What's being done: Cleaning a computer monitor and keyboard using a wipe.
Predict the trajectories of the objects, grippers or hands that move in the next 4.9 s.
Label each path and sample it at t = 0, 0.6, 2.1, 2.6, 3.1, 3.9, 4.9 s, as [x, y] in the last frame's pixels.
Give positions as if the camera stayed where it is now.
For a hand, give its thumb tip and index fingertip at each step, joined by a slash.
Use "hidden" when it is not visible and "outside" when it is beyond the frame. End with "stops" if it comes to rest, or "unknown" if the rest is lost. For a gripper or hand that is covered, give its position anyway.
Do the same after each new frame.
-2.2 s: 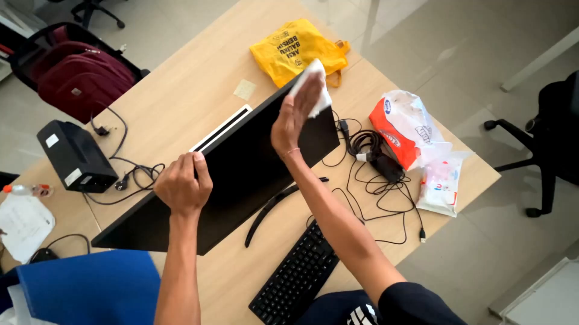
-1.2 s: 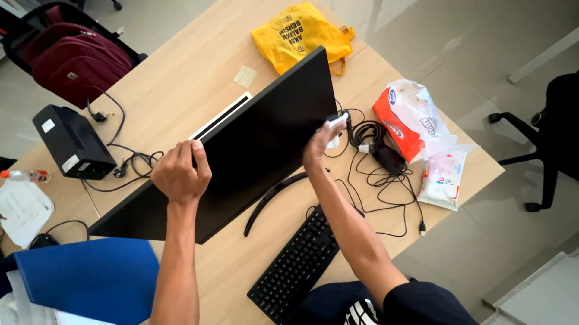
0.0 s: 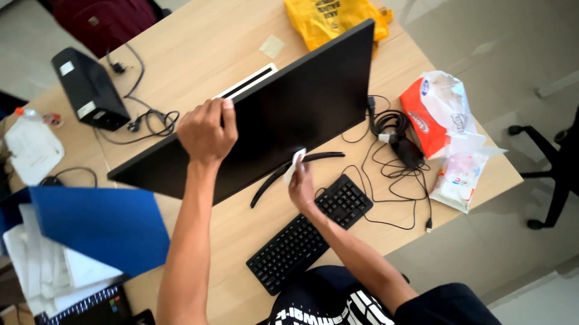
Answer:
white wipe: [296, 162] [342, 140] [229, 235] [252, 212] [250, 210] [168, 170] [204, 207]
left hand: [225, 100]/[223, 105] [207, 118]/[198, 104] [194, 193]/[204, 181] [214, 211]/[219, 212] [226, 219]/[229, 213] [139, 174]/[172, 178] [112, 190]/[144, 197]
right hand: [300, 171]/[303, 150] [347, 152]/[342, 138] [229, 230]/[219, 225] [254, 205]/[251, 199] [262, 205]/[257, 199] [169, 190]/[153, 172] [206, 222]/[192, 215]

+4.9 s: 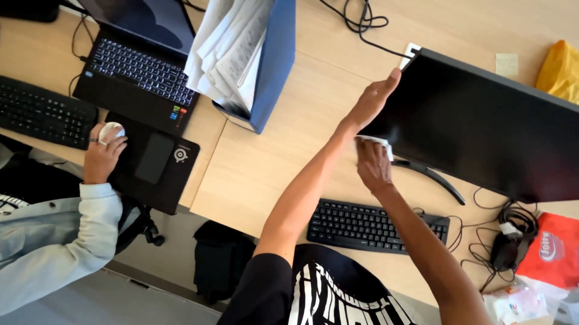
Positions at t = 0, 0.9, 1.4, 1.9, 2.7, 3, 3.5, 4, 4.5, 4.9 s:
white wipe: [378, 145] [397, 155] [442, 175] [395, 154] [442, 176] [461, 182] [481, 197] [529, 219] [547, 227] [478, 179]
left hand: [396, 72]/[385, 99] [388, 74]/[373, 97] [389, 73]/[375, 97] [384, 72]/[374, 94] [374, 74]/[376, 72] [371, 76]/[364, 65] [357, 76]/[352, 62] [355, 77]/[347, 59] [357, 79]/[343, 59] [359, 78]/[348, 62]
right hand: [363, 155]/[360, 138] [383, 162]/[379, 144] [434, 178]/[427, 164] [381, 162]/[375, 146] [429, 184]/[426, 164] [449, 189]/[443, 170] [465, 204]/[465, 183] [512, 222]/[512, 202] [554, 232]/[566, 229] [458, 183]/[476, 171]

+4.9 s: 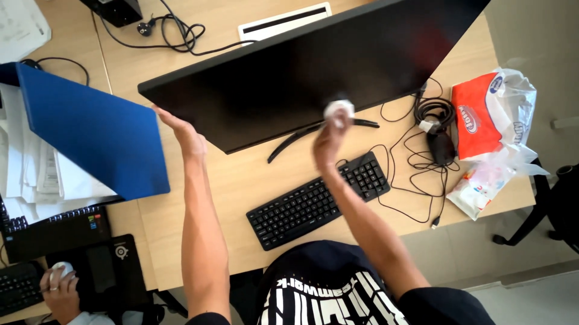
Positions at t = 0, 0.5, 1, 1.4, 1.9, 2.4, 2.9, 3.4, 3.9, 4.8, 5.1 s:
white wipe: [339, 111] [358, 101] [317, 116] [274, 93] [289, 71] [245, 136] [332, 125] [278, 145] [351, 122] [354, 121] [320, 127]
left hand: [159, 114]/[154, 101] [171, 107]/[168, 96] [170, 107]/[170, 97] [176, 105]/[176, 96] [168, 104]/[176, 92] [172, 108]/[174, 99] [165, 109]/[164, 101] [165, 109]/[164, 102] [161, 113]/[162, 100] [154, 119]/[143, 108] [151, 119]/[144, 106]
right hand: [329, 125]/[331, 107] [329, 112]/[352, 93] [298, 135]/[303, 113] [248, 127]/[249, 100] [247, 95]/[273, 62] [246, 159]/[231, 143] [327, 140]/[325, 122] [281, 157]/[264, 148] [342, 133]/[338, 113] [340, 132]/[336, 117] [312, 135]/[306, 124]

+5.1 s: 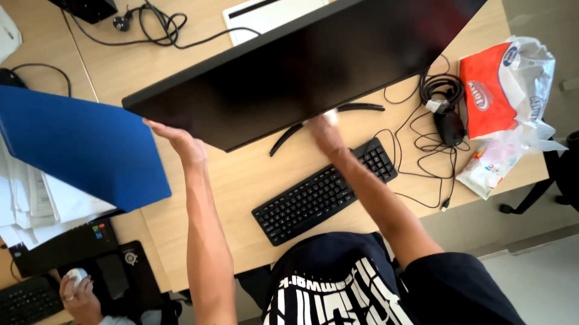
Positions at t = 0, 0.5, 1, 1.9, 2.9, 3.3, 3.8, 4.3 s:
white wipe: [327, 116] [278, 147] [301, 133] [384, 112] [366, 100] [417, 85] [422, 74] outside
left hand: [149, 128]/[141, 112] [154, 128]/[143, 113] [160, 123]/[159, 108] [147, 126]/[139, 107] [147, 123]/[141, 99] [149, 124]/[149, 98] [149, 122]/[147, 97] [154, 120]/[156, 89]
right hand: [319, 126]/[313, 114] [281, 159]/[270, 153] [300, 140]/[286, 133] [382, 116]/[381, 103] [334, 110]/[358, 93] [396, 82]/[414, 76] [404, 80]/[426, 65] [444, 14]/outside

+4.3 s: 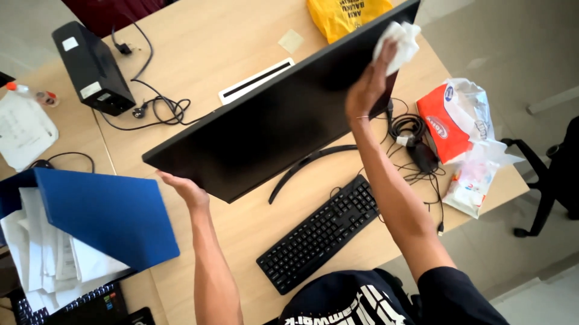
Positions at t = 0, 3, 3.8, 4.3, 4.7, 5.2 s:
white wipe: [399, 45] hidden [318, 98] [294, 102] [287, 108] [278, 114]
black computer monitor: [289, 117] hidden [250, 150] [252, 165] stops
white cable box lid: hidden hidden [224, 67] [224, 67] [238, 104] [246, 126]
right hand: [374, 65]/[386, 42] [276, 83]/[281, 81] [326, 99]/[313, 94] [278, 99]/[274, 95] [275, 118]/[267, 120] [283, 126]/[274, 131]

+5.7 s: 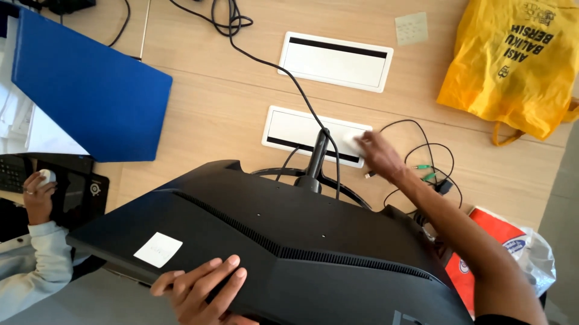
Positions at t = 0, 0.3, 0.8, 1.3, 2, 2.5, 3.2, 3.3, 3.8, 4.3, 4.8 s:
white wipe: [355, 142] [333, 134] [353, 119] [339, 137] outside [501, 220] [404, 198] [486, 221] [311, 158] [370, 208] [295, 188]
black computer monitor: [279, 248] [279, 248] [281, 234] [275, 234] [317, 169] [338, 171] stops
left hand: [246, 310]/[241, 274] [237, 311]/[240, 274] [255, 307]/[244, 259] [245, 305]/[231, 255] [279, 190]/[258, 160] [277, 196]/[268, 153] [236, 163]/[244, 142] [236, 162]/[246, 139] [226, 163]/[240, 141] [232, 178]/[243, 152] [234, 185]/[244, 160]
right hand: [358, 149]/[354, 134] [332, 156]/[323, 137] [342, 148]/[330, 130] [351, 148]/[331, 143] outside [494, 240]/[503, 226] [392, 212]/[386, 203] [455, 227]/[450, 221] [286, 168]/[296, 158] [341, 198]/[371, 204] [287, 195]/[290, 185]

